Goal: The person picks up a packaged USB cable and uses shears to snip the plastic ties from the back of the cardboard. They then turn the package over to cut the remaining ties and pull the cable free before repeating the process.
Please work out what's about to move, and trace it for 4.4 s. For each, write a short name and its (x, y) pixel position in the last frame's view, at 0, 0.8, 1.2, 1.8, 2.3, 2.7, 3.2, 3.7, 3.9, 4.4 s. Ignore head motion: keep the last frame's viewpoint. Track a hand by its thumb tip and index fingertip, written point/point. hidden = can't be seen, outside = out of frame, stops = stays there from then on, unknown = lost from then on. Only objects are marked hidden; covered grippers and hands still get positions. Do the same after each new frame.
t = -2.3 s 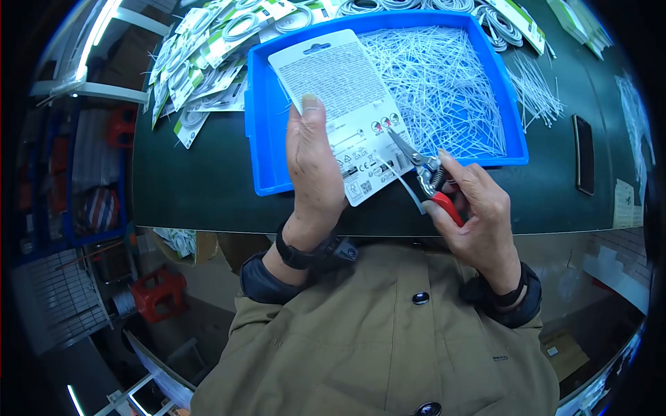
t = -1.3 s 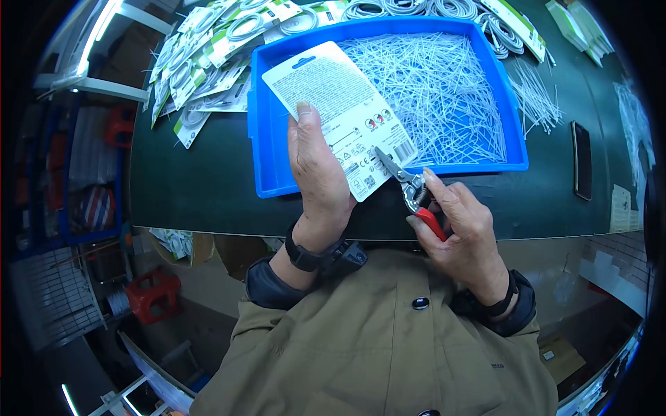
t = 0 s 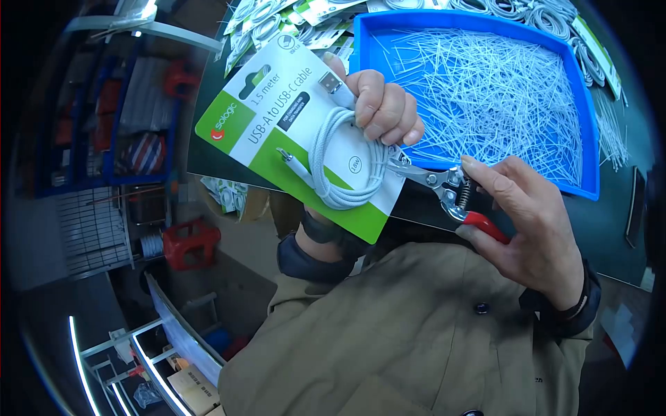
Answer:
red-handled shears: (450, 189) (476, 175) (486, 182) (534, 114) (555, 95) (551, 101) (550, 101) (535, 129) (505, 155) (511, 154)
USB cable on green-white card: (304, 140) (354, 141) (389, 155) (242, 223) hidden hidden hidden hidden hidden hidden
USB cable on green-white card: (274, 76) (274, 76) (274, 76) (274, 76) (274, 76) (283, 78) (241, 80) (297, 80) (393, 98) (449, 106)
left hand: (325, 59)/(354, 120) (364, 71)/(391, 126) (409, 89)/(425, 147) (221, 183)/(248, 208) (242, 139)/(240, 140) (296, 93)/(275, 71) (243, 92)/(225, 92) (259, 69)/(278, 59) (355, 81)/(370, 68) (429, 90)/(435, 70)
right hand: (480, 229)/(463, 162) (472, 199)/(479, 154) (453, 186)/(473, 164) (511, 134)/(520, 120) (534, 107)/(535, 94) (532, 114)/(534, 99) (531, 115)/(531, 99) (522, 156)/(530, 94) (502, 198)/(521, 131) (507, 188)/(534, 130)

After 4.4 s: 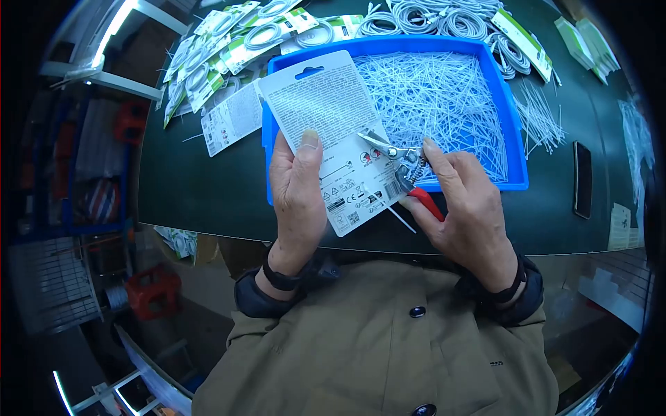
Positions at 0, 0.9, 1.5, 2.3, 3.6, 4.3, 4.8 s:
red-handled shears: (408, 171) (426, 196) (422, 188) (438, 181) (427, 185) (430, 199) (441, 200)
USB cable on green-white card: (335, 141) (393, 145) (395, 137) (370, 100) (362, 110) (376, 121) (367, 109)
left hand: (308, 134)/(320, 111) (375, 124)/(389, 111) (370, 119)/(387, 103) (332, 74)/(358, 71) (319, 92)/(345, 83) (350, 98)/(365, 90) (350, 95)/(354, 82)
right hand: (412, 202)/(427, 142) (430, 230)/(444, 172) (424, 223)/(438, 164) (437, 212)/(455, 155) (429, 216)/(447, 164) (432, 229)/(448, 182) (439, 233)/(454, 179)

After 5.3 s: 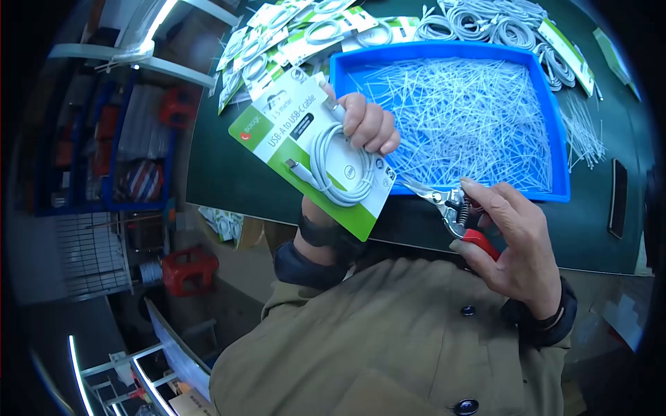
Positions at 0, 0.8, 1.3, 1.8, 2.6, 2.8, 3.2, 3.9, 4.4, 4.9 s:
red-handled shears: (452, 208) (429, 209) (454, 197) (448, 183) (503, 138) (525, 125) (521, 133) (509, 145) (496, 151) (476, 150)
USB cable on green-white card: (316, 152) (313, 164) (343, 161) (386, 173) (250, 227) (246, 242) hidden hidden hidden hidden
USB cable on green-white card: (294, 108) (294, 108) (294, 108) (294, 108) (294, 108) (294, 108) (294, 108) (294, 111) (277, 125) (320, 153)
left hand: (324, 84)/(343, 132) (339, 95)/(350, 147) (356, 100)/(366, 141) (403, 116)/(420, 156) (224, 183)/(250, 211) (191, 231)/(219, 230) (275, 143)/(258, 134) (290, 118)/(281, 93) (245, 110)/(250, 111) (318, 136)/(314, 130)
right hand: (463, 246)/(467, 180) (455, 240)/(439, 182) (457, 225)/(464, 179) (442, 203)/(455, 175) (497, 154)/(506, 132) (516, 138)/(525, 112) (501, 148)/(518, 108) (494, 169)/(510, 125) (484, 179)/(488, 130) (466, 172)/(473, 123)

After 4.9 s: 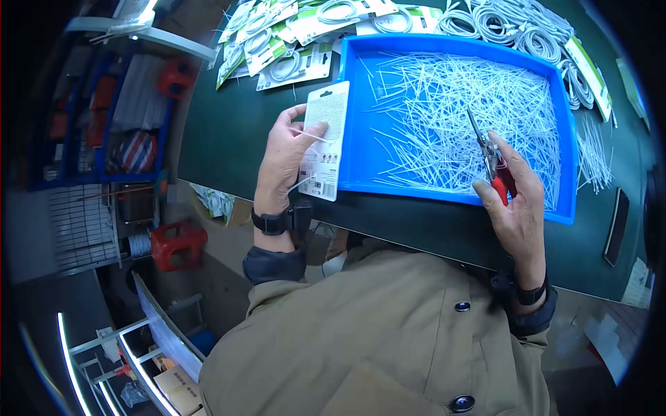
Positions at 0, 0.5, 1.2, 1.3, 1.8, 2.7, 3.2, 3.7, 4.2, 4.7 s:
red-handled shears: (491, 161) (491, 162) (474, 193) (478, 193) (489, 192) (493, 215) stops
USB cable on green-white card: (324, 140) (328, 161) (409, 143) (420, 144) (438, 146) (473, 150) (474, 155) (473, 150) (440, 128) (445, 125)
left hand: (323, 122)/(318, 114) (307, 134)/(312, 129) (386, 109)/(409, 102) (401, 111)/(423, 103) (422, 113)/(444, 106) (466, 114)/(489, 116) (466, 120)/(482, 116) (466, 115)/(482, 113) (410, 90)/(443, 91) (421, 96)/(437, 95)
right hand: (477, 183)/(493, 133) (477, 186)/(492, 134) (475, 233)/(500, 178) (478, 231)/(502, 178) (482, 225)/(509, 173) (488, 247)/(510, 196) (483, 248)/(505, 196) (489, 243)/(511, 196) stops

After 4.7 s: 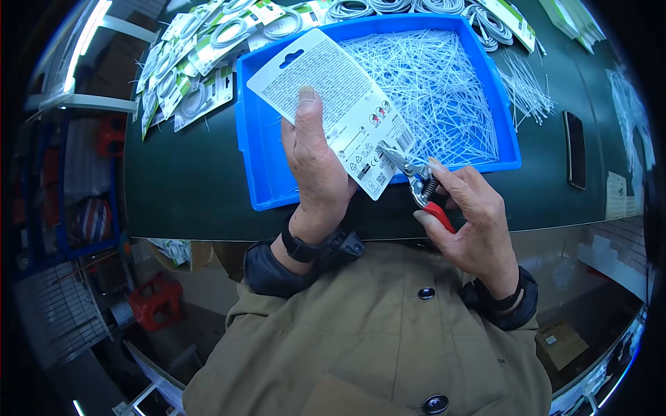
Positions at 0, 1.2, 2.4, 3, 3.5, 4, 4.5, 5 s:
red-handled shears: (418, 182) (370, 216) (376, 203) (386, 201) (440, 110) (455, 111) (486, 114) (425, 123)
USB cable on green-white card: (333, 110) (210, 186) (260, 189) (279, 194) (185, 262) hidden hidden hidden
USB cable on green-white card: hidden hidden hidden hidden hidden (138, 117) (143, 112) (144, 103)
left hand: (300, 90)/(324, 83) (207, 113)/(234, 168) (255, 117)/(280, 168) (286, 124)/(303, 176) (145, 253)/(180, 248) (161, 160)/(155, 156) (162, 100)/(162, 88) (133, 105)/(143, 96)
right hand: (426, 214)/(430, 159) (398, 249)/(377, 190) (378, 231)/(373, 182) (377, 209)/(377, 184) (425, 121)/(433, 96) (437, 138)/(445, 89) (470, 136)/(466, 98) (414, 164)/(418, 94)

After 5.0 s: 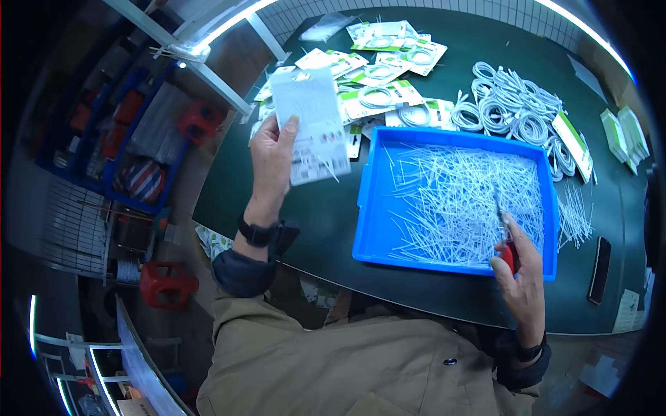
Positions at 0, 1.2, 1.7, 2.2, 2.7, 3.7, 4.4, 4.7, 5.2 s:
red-handled shears: (506, 235) (486, 265) (478, 273) (476, 270) (480, 282) (488, 275) (440, 292) (437, 283) (448, 283)
USB cable on green-white card: (310, 125) (471, 232) (474, 233) (476, 233) (456, 214) (465, 208) (381, 233) (387, 234) (408, 241)
left hand: (294, 119)/(299, 115) (450, 212)/(463, 203) (457, 211)/(470, 206) (460, 210)/(472, 205) (427, 190)/(445, 187) (446, 196)/(449, 181) (374, 176)/(393, 215) (384, 179)/(403, 223) (400, 197)/(419, 232)
right hand: (491, 261)/(507, 214) (482, 293)/(505, 252) (473, 302)/(493, 257) (472, 296)/(490, 254) (476, 305)/(494, 262) (481, 302)/(501, 260) (456, 319)/(453, 272) (456, 311)/(449, 267) (468, 302)/(459, 264)

